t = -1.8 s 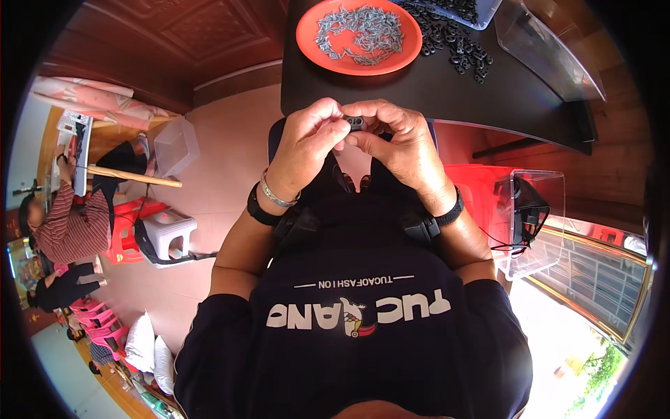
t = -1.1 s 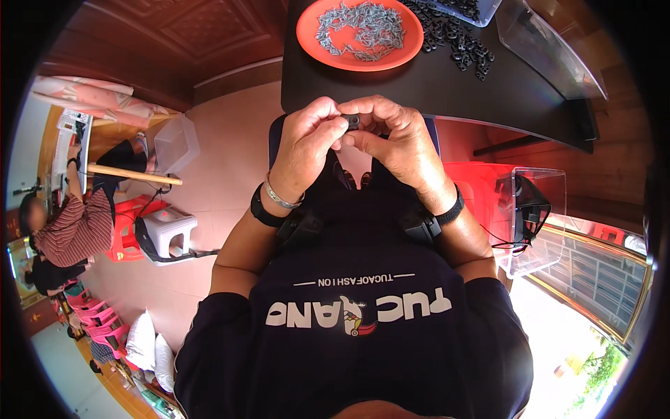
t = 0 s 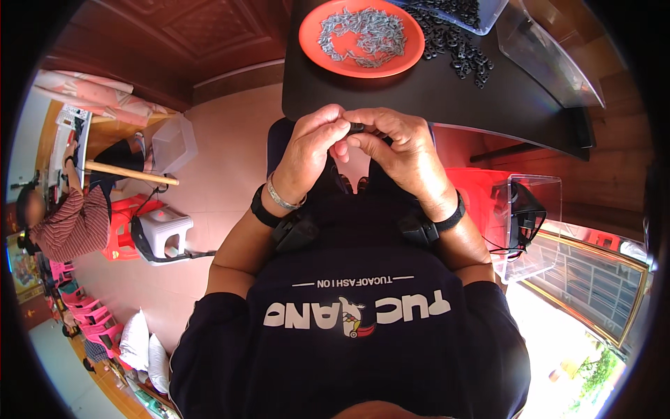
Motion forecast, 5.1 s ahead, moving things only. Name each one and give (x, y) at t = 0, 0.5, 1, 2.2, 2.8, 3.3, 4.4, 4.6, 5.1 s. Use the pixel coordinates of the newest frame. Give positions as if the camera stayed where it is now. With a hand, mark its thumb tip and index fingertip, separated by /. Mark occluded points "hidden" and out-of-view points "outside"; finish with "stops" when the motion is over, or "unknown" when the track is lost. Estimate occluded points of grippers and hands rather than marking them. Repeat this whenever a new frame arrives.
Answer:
small black plastic piece: hidden hidden hidden (369, 104) (340, 108) (323, 113) (318, 116) (317, 115) (312, 116)
left hand: (344, 121)/(352, 134) (338, 120)/(349, 135) (346, 121)/(351, 136) (357, 97)/(376, 119) (335, 111)/(336, 118) (322, 120)/(322, 127) (315, 121)/(317, 132) stops
right hand: (352, 142)/(348, 118) (346, 137)/(343, 125) (564, 18)/(569, 10) (378, 104)/(372, 102) (351, 115)/(348, 110) (362, 58)/(361, 53) (364, 41)/(360, 38) (357, 47)/(352, 44) (358, 36)/(354, 33)

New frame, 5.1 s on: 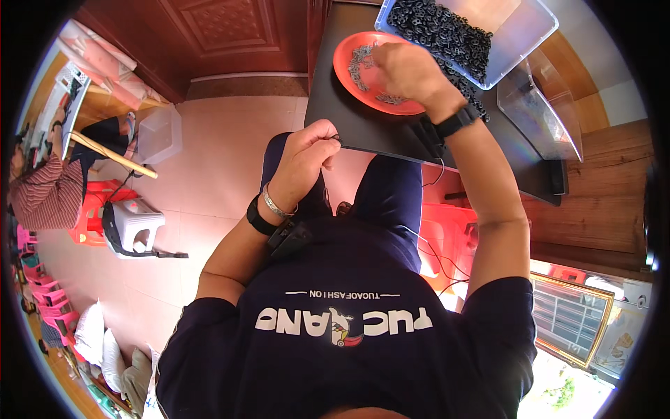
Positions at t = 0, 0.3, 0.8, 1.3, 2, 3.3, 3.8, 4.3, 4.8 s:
small black plastic piece: (336, 137) (352, 134) (372, 148) (367, 146) (352, 135) (372, 137) (351, 135) (361, 141) (345, 137)
small grey pin: hidden (416, 75) (385, 157) (376, 151) (358, 133) (379, 132) (357, 130) (366, 137) (350, 130)
small black plastic piece: hidden hidden hidden hidden hidden (385, 134) (361, 150) (361, 144) (361, 138)
left hand: (336, 143)/(335, 150) (347, 138)/(346, 148) (368, 154)/(362, 155) (365, 152)/(360, 154) (352, 138)/(349, 146) (365, 136)/(364, 150) (344, 134)/(350, 145) (351, 139)/(360, 148) (339, 137)/(345, 146)
right hand: (385, 70)/(381, 66) (419, 78)/(415, 74) (405, 139)/(396, 137) (386, 145)/(379, 145) (444, 123)/(444, 105) (398, 132)/(381, 120) (366, 160)/(355, 138) (369, 139)/(363, 134) (370, 145)/(365, 128)

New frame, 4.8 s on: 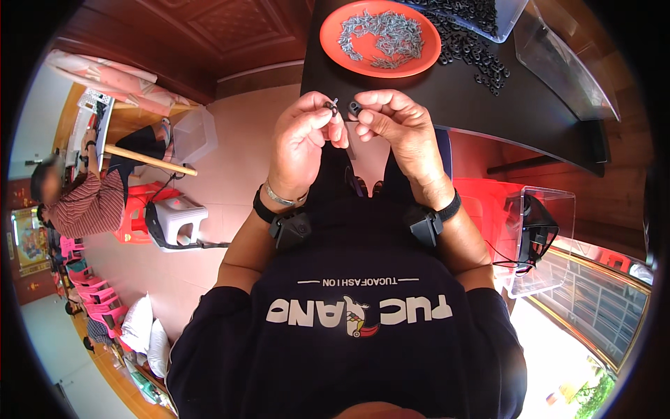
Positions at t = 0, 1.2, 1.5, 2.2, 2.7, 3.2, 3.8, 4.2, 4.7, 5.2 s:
small black plastic piece: (331, 109) (345, 118) (346, 118) (349, 114) (348, 115) hidden hidden hidden hidden hidden
small grey pin: (335, 102) (352, 117) (352, 118) hidden hidden hidden hidden hidden hidden hidden
small black plastic piece: (355, 108) (357, 110) (357, 110) (357, 110) (355, 114) (363, 115) (366, 119) (366, 115) hidden hidden
left hand: (323, 110)/(333, 118) (343, 123)/(339, 134) (344, 123)/(341, 133) (351, 119)/(349, 131) (350, 120)/(350, 134) (356, 117)/(359, 130) (356, 112)/(362, 126) (355, 108)/(362, 127) (348, 104)/(361, 119) (360, 111)/(370, 127)

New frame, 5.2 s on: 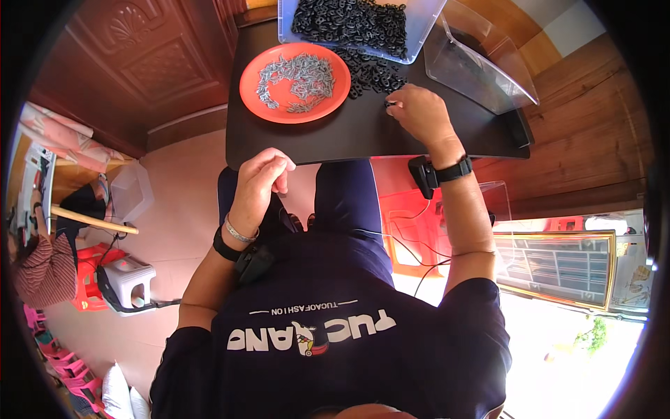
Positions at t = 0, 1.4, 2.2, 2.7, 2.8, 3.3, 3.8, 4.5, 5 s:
small black plastic piece: (389, 104) (292, 149) (294, 159) (268, 159) (269, 161) (270, 160) (282, 149) (283, 157) (282, 160)
small grey pin: hidden hidden hidden hidden hidden hidden (309, 112) (289, 157) (287, 162)
left hand: (281, 158)/(291, 171) (288, 154)/(290, 161) (281, 158)/(289, 167) (263, 161)/(272, 170) (263, 163)/(272, 172) (266, 163)/(274, 171) (278, 153)/(290, 159) (282, 161)/(280, 162) (280, 165)/(276, 167)
right hand: (393, 107)/(392, 101) (302, 152)/(294, 145) (295, 167)/(287, 155) (300, 99)/(302, 99) (296, 99)/(301, 95) (301, 83)/(306, 82) (320, 107)/(313, 105) (295, 146)/(293, 150) (290, 151)/(290, 154)

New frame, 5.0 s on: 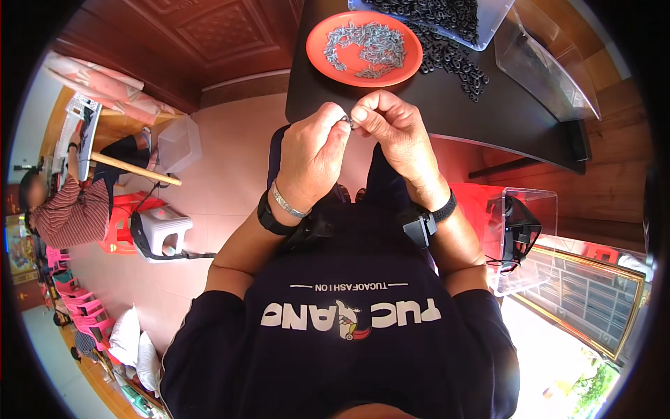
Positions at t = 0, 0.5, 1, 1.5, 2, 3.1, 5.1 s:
small black plastic piece: (347, 119) (333, 119) (321, 118) (328, 129) (356, 114) (321, 118) (322, 121)
small grey pin: (352, 123) (345, 117) (329, 116) (335, 127) (362, 107) (324, 111) (325, 113)
small black plastic piece: hidden hidden hidden hidden (396, 97) (339, 118) (341, 114)
left hand: (344, 124)/(340, 125) (346, 124)/(339, 128) (320, 122)/(322, 134) (328, 131)/(329, 143) (347, 110)/(360, 122) (307, 115)/(326, 123) (315, 121)/(325, 135)
right hand: (356, 111)/(355, 115) (351, 119)/(351, 120) (439, 73)/(439, 67) (455, 65)/(459, 60) (406, 91)/(391, 98) (344, 127)/(338, 111) (353, 111)/(346, 107)

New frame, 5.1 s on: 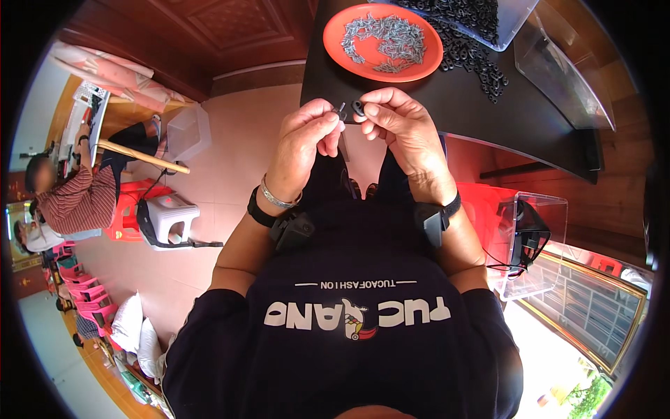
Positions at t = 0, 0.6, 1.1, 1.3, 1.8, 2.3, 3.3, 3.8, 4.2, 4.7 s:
small grey pin: (342, 107) (352, 115) (351, 116) (351, 116) (352, 119) (351, 119) (349, 122) (351, 124) (349, 124) hidden
small black plastic piece: (358, 108) (357, 106) (355, 108) (356, 110) (359, 111) (358, 110) (353, 114) (355, 116) (355, 116) (350, 120)
left hand: (331, 114)/(341, 129) (342, 122)/(341, 134) stops
right hand: (371, 106)/(364, 102) (367, 108)/(363, 98) (365, 110)/(361, 101) (364, 113)/(358, 100) (367, 112)/(360, 100) (367, 112)/(359, 99) (362, 116)/(355, 104) (365, 117)/(356, 105) (363, 120)/(355, 106) (358, 128)/(352, 113)

